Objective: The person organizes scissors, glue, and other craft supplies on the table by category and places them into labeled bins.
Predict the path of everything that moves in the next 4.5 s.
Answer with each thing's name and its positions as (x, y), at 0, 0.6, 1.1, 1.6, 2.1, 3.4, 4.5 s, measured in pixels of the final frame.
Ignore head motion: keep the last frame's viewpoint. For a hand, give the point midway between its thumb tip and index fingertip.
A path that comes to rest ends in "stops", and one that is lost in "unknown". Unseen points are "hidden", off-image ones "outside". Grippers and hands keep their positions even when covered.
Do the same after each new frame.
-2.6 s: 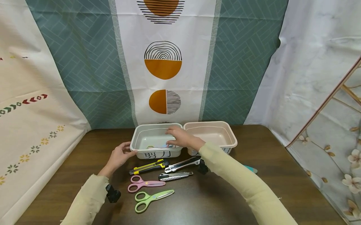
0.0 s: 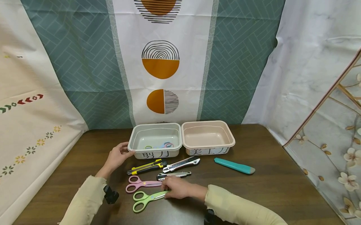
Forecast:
green scissors: (151, 198) (150, 199) (152, 200) (153, 199) (154, 190) (159, 149) (158, 141)
right hand: (163, 196) (163, 197) (164, 199) (166, 197) (168, 188) (170, 150) (169, 142)

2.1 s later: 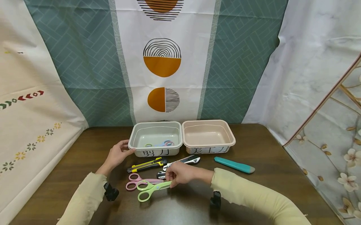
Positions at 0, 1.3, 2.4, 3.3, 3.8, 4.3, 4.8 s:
green scissors: (155, 188) (159, 147) (159, 140) (159, 141) (158, 145) stops
right hand: (168, 186) (171, 148) (169, 141) (168, 141) (166, 143) (165, 143) (162, 140)

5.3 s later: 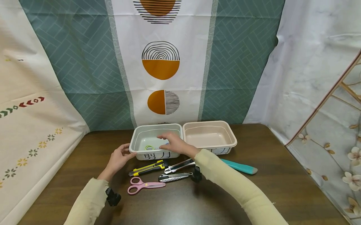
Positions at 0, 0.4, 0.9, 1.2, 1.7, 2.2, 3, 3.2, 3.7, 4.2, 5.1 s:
right hand: (156, 143) (157, 150) (158, 164) (159, 169) (159, 175) (157, 177) (151, 181) (150, 182) (149, 183) (150, 186) (147, 186)

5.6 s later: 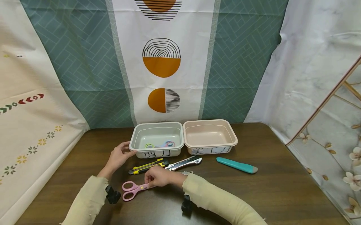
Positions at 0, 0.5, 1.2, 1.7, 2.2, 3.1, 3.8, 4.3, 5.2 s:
pink scissors with large handles: (140, 188) (147, 185) (157, 166) (158, 151) (158, 142) (156, 143) stops
right hand: (146, 187) (153, 183) (164, 166) (165, 152) (165, 142) (162, 142) (161, 143) (161, 142) (166, 142)

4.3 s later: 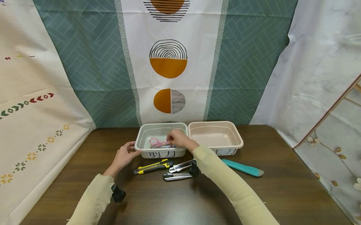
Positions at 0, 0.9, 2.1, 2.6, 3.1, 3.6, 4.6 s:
right hand: (166, 142) (171, 142) (189, 161) (192, 164) (194, 164) (195, 165) (201, 167)

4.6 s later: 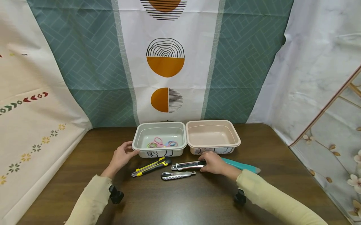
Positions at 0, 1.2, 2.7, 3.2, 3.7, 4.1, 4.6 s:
large silver and black utility knife: (190, 165) (198, 146) (209, 136) (211, 137) (213, 139) stops
right hand: (198, 166) (205, 146) (216, 135) (217, 136) (217, 136) (218, 137) (218, 139)

